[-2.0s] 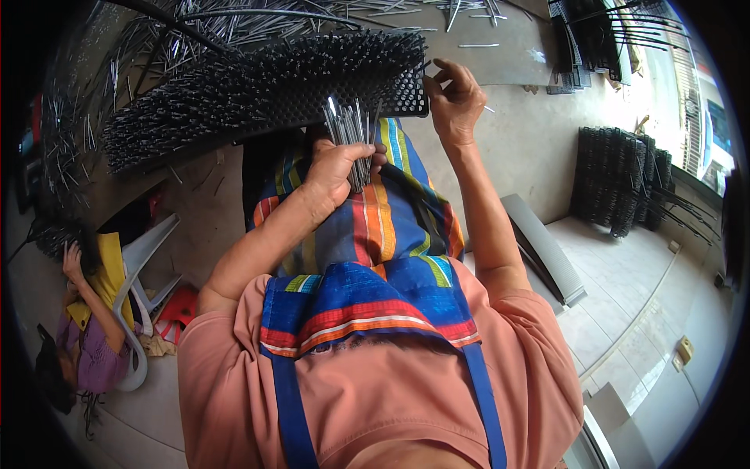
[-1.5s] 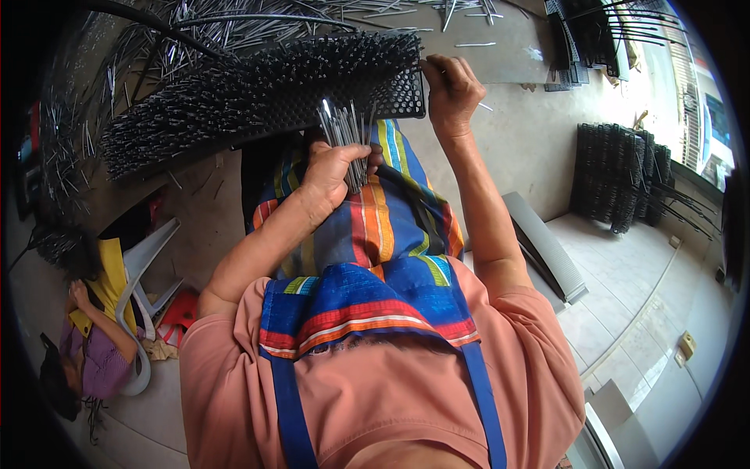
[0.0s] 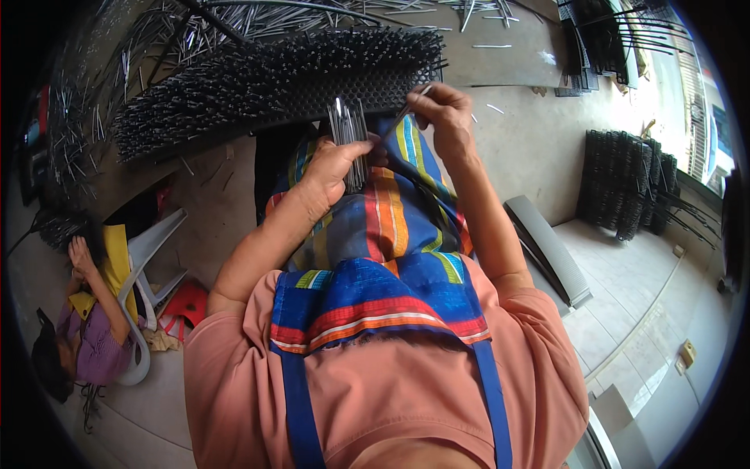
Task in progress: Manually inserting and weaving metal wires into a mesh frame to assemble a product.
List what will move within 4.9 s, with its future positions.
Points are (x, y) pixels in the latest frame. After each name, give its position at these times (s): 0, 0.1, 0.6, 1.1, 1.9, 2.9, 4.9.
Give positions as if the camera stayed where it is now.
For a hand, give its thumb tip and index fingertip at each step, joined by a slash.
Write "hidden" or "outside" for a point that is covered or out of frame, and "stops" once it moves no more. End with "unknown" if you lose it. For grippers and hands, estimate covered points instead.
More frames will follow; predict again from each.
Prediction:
bundle of metal wires: (350, 141) (352, 148) (342, 147) (334, 145) (314, 163) (309, 150) (315, 146)
single metal wire: (402, 115) (408, 89) hidden hidden hidden hidden hidden
left hand: (372, 144)/(377, 137) (368, 154)/(375, 145) (364, 155)/(367, 140) (354, 152)/(355, 138) (335, 172)/(337, 160) (332, 150)/(332, 142) (335, 150)/(337, 136)
right hand: (409, 96)/(410, 96) (420, 78)/(423, 75) (393, 66)/(396, 60) (388, 76)/(395, 74) (322, 68)/(323, 61) (312, 79)/(313, 68) (321, 73)/(322, 63)

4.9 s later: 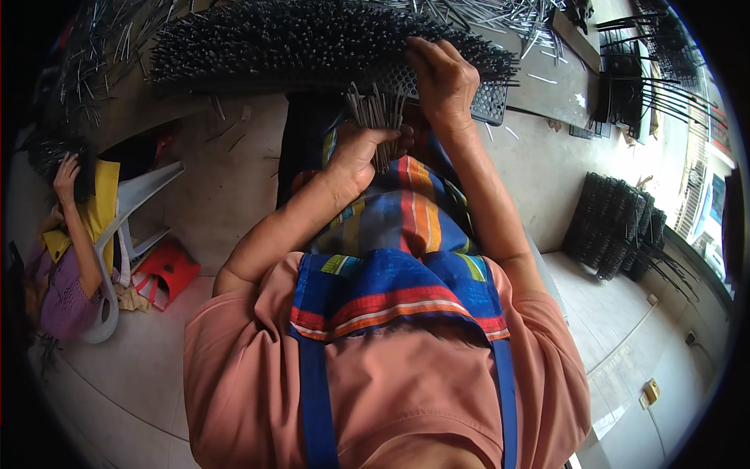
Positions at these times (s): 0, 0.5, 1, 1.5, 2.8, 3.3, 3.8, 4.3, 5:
bundle of metal wires: (379, 122) (383, 121) (387, 120) (388, 119) (392, 123) (410, 119) (405, 122) (406, 124) (399, 119)
single metal wire: hidden hidden hidden hidden (414, 128) (435, 131) hidden hidden hidden
left hand: (400, 131)/(402, 119) (403, 131)/(407, 114) (407, 129)/(408, 119) (408, 129)/(408, 119) (410, 132)/(414, 123) (429, 129)/(434, 115) (422, 131)/(425, 121) stops
right hand: (412, 54)/(417, 45) (422, 80)/(424, 77) (456, 59)/(457, 56) (431, 63)/(433, 56) (447, 66)/(450, 59) (438, 105)/(441, 108) (475, 70)/(480, 66) (464, 68)/(470, 64) (455, 82)/(459, 66)

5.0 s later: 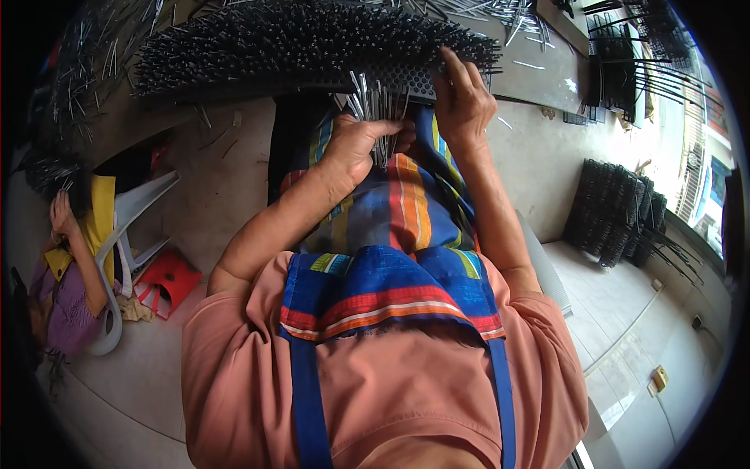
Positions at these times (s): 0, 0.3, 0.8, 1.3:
bundle of metal wires: (380, 115) (354, 121) (344, 128) (341, 126)
left hand: (401, 126)/(404, 116) (379, 127)/(383, 113) (361, 137)/(366, 126) (361, 130)/(362, 119)
right hand: (435, 73)/(438, 57) (401, 93)/(402, 96) (378, 55)/(380, 49) (369, 56)/(372, 48)

